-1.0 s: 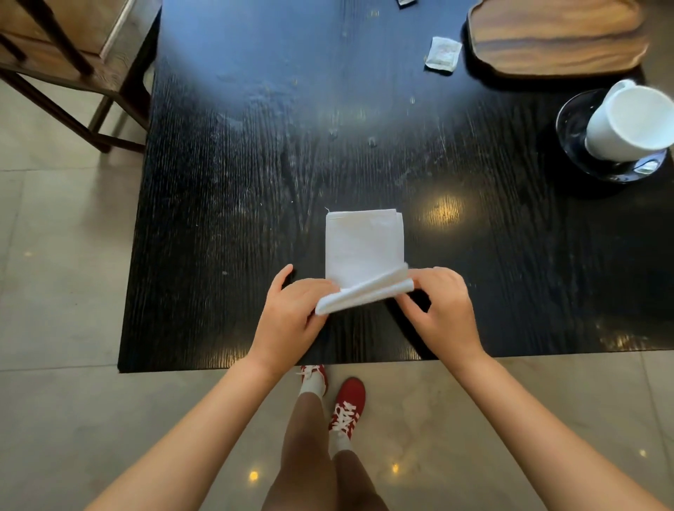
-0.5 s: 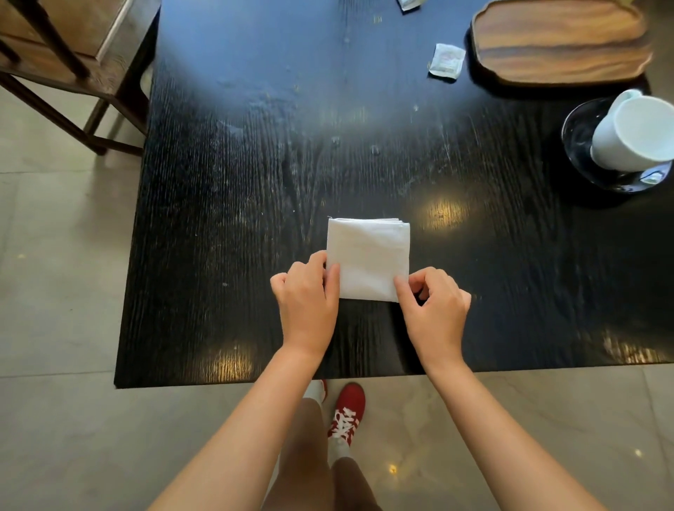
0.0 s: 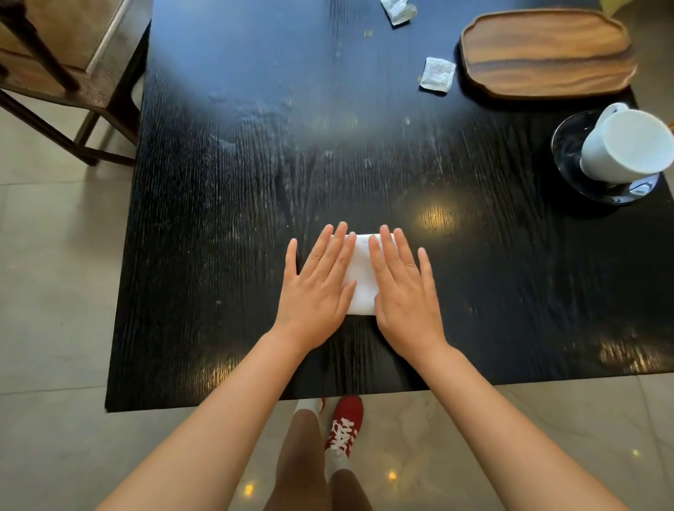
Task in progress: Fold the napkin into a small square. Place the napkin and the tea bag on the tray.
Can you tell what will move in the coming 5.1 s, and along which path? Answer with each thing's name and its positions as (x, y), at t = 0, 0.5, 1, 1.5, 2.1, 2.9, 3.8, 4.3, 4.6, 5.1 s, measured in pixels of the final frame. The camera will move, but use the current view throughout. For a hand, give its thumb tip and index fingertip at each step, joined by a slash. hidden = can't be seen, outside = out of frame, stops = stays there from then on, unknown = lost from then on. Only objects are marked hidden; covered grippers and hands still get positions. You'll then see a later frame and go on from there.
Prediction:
white cloth napkin: (362, 274) (360, 276) (354, 303) (356, 303) (355, 318) (438, 269) (551, 80) (526, 48) (506, 67) (508, 70)
left hand: (347, 276)/(345, 233) (348, 279)/(349, 238) (340, 312)/(331, 267) (334, 296)/(338, 299) (324, 322)/(328, 309) (403, 282)/(401, 267) (552, 37)/(555, 19) (527, 26)/(526, 2) (502, 55)/(506, 31) (520, 57)/(511, 15)
right hand: (389, 284)/(378, 234) (369, 284)/(373, 242) (369, 314)/(375, 271) (371, 315)/(375, 272) (394, 326)/(386, 311) (540, 292)/(523, 273) (665, 38)/outside (592, 15)/outside (561, 37)/(563, 30) (557, 47)/(550, 12)

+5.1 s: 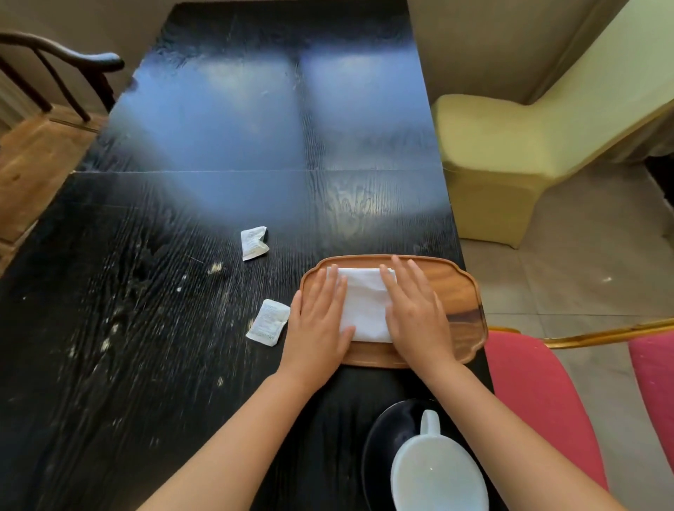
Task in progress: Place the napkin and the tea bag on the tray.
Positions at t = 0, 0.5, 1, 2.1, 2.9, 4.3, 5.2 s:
white cloth napkin: (365, 305) (362, 306) (349, 305) (356, 297) stops
flat tea bag packet: (269, 321) (269, 321) (279, 315) (236, 315) (172, 353) (358, 354) (429, 303)
crumpled tea bag packet: (254, 242) (254, 242) (254, 242) (256, 253) (141, 349) (352, 371) (435, 301)
left hand: (347, 320)/(339, 276) (358, 326)/(349, 277) (269, 310)/(273, 304) (216, 313)/(221, 306) (132, 359)/(139, 332) (336, 394)/(340, 375) (455, 365)/(451, 310)
right hand: (393, 308)/(384, 272) (378, 320)/(387, 298) (335, 289)/(337, 275) (263, 251)/(265, 249) (154, 344)/(146, 322) (368, 367)/(355, 379) (437, 303)/(439, 302)

